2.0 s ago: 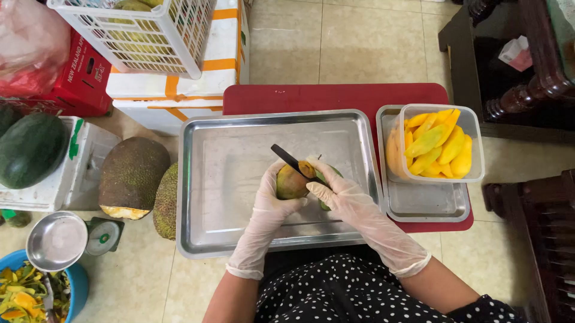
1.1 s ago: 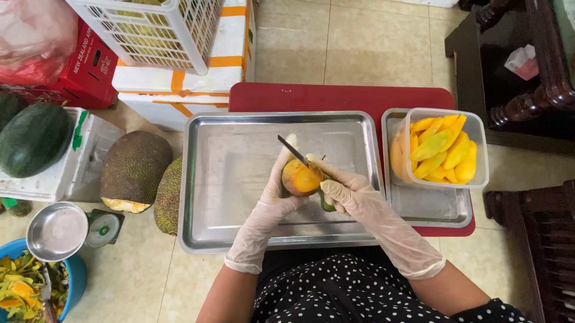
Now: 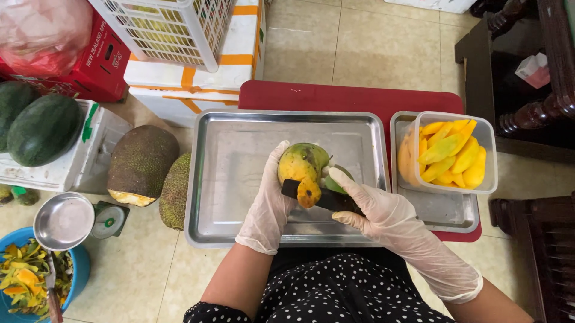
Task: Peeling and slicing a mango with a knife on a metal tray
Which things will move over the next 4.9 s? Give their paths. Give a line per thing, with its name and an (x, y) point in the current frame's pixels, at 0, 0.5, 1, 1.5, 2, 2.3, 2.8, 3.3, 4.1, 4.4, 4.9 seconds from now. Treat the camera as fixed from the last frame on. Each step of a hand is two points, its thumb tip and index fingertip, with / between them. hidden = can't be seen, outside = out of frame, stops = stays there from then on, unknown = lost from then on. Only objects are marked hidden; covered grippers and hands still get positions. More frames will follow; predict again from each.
ripe mango: (302, 168) (303, 169) (303, 171) (303, 172) (306, 169) (297, 163) (300, 163) (301, 165) (296, 169) (286, 166) (285, 158)
black-bladed knife: (323, 197) (326, 197) (306, 178) (313, 174) (317, 167) (322, 171) (321, 161) (321, 155) (328, 144) (338, 141) (318, 184)
left hand: (290, 142)/(319, 149) (291, 140)/(321, 150) (288, 139)/(306, 145) (297, 133)/(312, 141) (298, 131)/(313, 138) (287, 129)/(302, 134) (293, 135)/(306, 129) (294, 142)/(301, 132) (287, 145)/(300, 135) (276, 149)/(288, 147) (272, 135)/(289, 141)
right hand: (336, 215)/(334, 172) (339, 214)/(339, 172) (320, 197)/(320, 151) (323, 194)/(326, 150) (323, 186)/(326, 148) (329, 188)/(332, 152) (325, 175)/(329, 148) (325, 167)/(327, 149) (329, 156)/(333, 144) (340, 155)/(348, 128) (326, 202)/(325, 161)

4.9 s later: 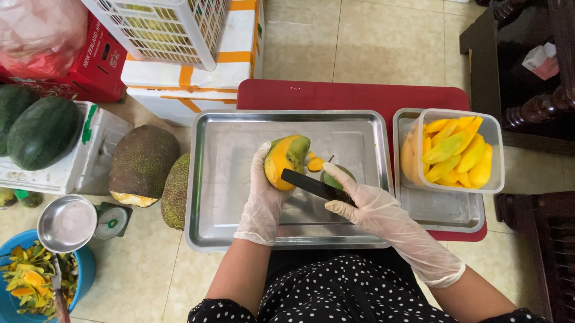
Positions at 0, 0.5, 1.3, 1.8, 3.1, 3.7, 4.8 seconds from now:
ripe mango: (285, 161) (293, 163) (303, 166) (303, 168) (292, 157) (298, 158) (303, 163)
black-bladed knife: (319, 188) (317, 184) (318, 162) (327, 149) (328, 186) (320, 178) (332, 160)
left hand: (272, 138)/(290, 144) (279, 139)/(292, 146) (294, 137)/(303, 138) (293, 140)/(301, 139) (275, 141)/(294, 145) (283, 139)/(294, 145) (292, 135)/(302, 139)
right hand: (328, 208)/(327, 165) (329, 202)/(330, 161) (322, 178)/(325, 143) (332, 166)/(339, 135) (336, 203)/(338, 164) (329, 194)/(332, 154) (338, 178)/(348, 141)

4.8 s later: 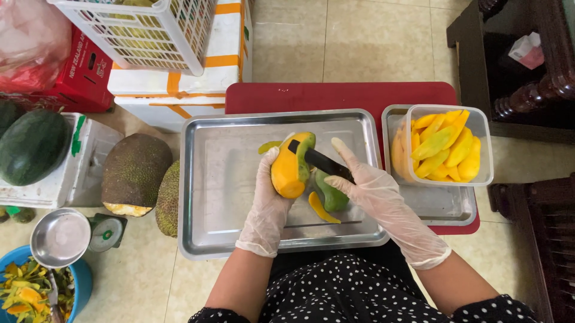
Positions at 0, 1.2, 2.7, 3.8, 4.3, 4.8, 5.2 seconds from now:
ripe mango: (292, 166) (298, 177) (287, 157) (296, 160) (296, 162) (308, 175) (297, 172)
black-bladed knife: (322, 161) (327, 145) (315, 174) (316, 156) (320, 151) (321, 129) (333, 148)
left hand: (279, 139)/(291, 142) (288, 150)/(298, 143) (273, 141)/(288, 145) (288, 144)/(300, 147) (286, 144)/(301, 150) (301, 150)/(317, 157) (284, 153)/(300, 159)
right hand: (328, 180)/(337, 141) (333, 158)/(333, 147) (324, 187)/(324, 153) (325, 174)/(327, 138) (329, 170)/(333, 133) (327, 142)/(327, 123) (345, 165)/(335, 145)

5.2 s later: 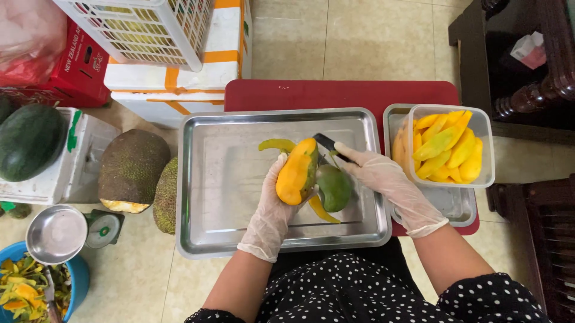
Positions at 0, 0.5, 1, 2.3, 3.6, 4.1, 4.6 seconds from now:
ripe mango: (297, 172) (294, 170) (294, 167) (298, 160) (297, 156) (300, 160) (301, 162)
black-bladed knife: (334, 148) (336, 145) (323, 168) (323, 169) (318, 176) (324, 171) (331, 163)
left hand: (284, 153)/(300, 158) (280, 152)/(296, 160) (281, 149)/(295, 155) (287, 152)/(297, 147) (289, 141)/(299, 145) (293, 147)/(303, 150) (294, 147)/(305, 149)
right hand: (346, 165)/(336, 145) (341, 162)/(344, 126) (332, 180)/(331, 147) (330, 182)/(325, 157) (327, 190)/(326, 153) (335, 186)/(335, 150) (342, 180)/(343, 142)

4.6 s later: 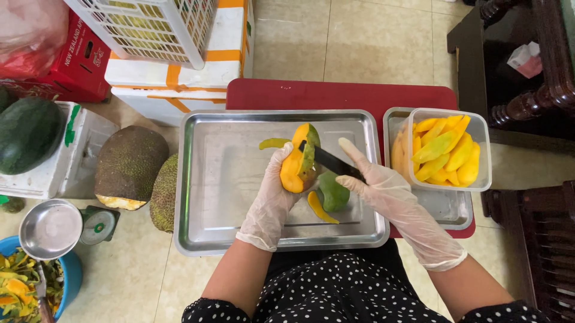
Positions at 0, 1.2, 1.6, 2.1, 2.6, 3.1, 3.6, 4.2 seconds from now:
ripe mango: (300, 160) (301, 182) (292, 183) (288, 183) (284, 177) (270, 174) (264, 168) (275, 158)
black-bladed knife: (331, 161) (309, 143) (306, 150) (327, 156) (322, 149) (321, 150) (304, 163) (305, 186)
left hand: (294, 145)/(304, 148) (301, 159)/(315, 163) (291, 164)/(311, 169) (276, 164)/(304, 173) (275, 161)/(292, 167) (255, 162)/(273, 162) (250, 157)/(267, 156) (262, 146)/(275, 148)
right hand: (341, 179)/(343, 142) (321, 158)/(317, 142) (322, 163)/(317, 145) (331, 170)/(330, 148) (328, 166)/(326, 132) (328, 170)/(328, 142) (311, 184)/(312, 147) (316, 202)/(319, 159)

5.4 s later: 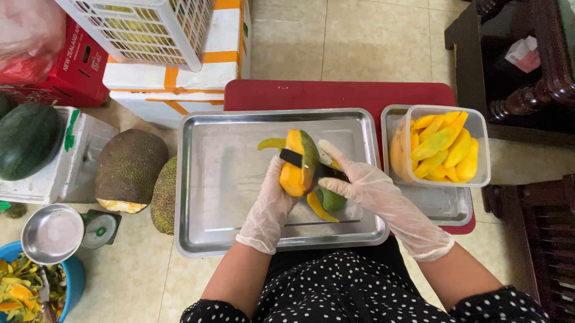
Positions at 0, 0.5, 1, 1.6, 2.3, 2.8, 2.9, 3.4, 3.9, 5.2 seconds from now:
ripe mango: (299, 163) (298, 164) (295, 169) (308, 197) (283, 163) (289, 165) (287, 164) (297, 170) (293, 164) (306, 160)
black-bladed knife: (316, 168) (325, 165) (327, 160) (324, 148) (317, 194) (321, 187) (320, 192) (334, 153) (325, 202) (321, 169)
left hand: (293, 149)/(302, 151) (293, 152)/(302, 152) (291, 149)/(309, 155) (302, 180)/(319, 177) (266, 137)/(278, 147) (270, 130)/(285, 141) (267, 135)/(281, 145) (278, 133)/(294, 140) (281, 138)/(293, 144) (295, 130)/(309, 133)
right hand: (323, 181)/(325, 143) (330, 178)/(333, 139) (333, 172)/(335, 139) (328, 151)/(327, 138) (324, 209)/(328, 163) (325, 200)/(328, 157) (329, 208)/(330, 163) (338, 170)/(343, 133) (337, 221)/(337, 175) (333, 184)/(336, 141)

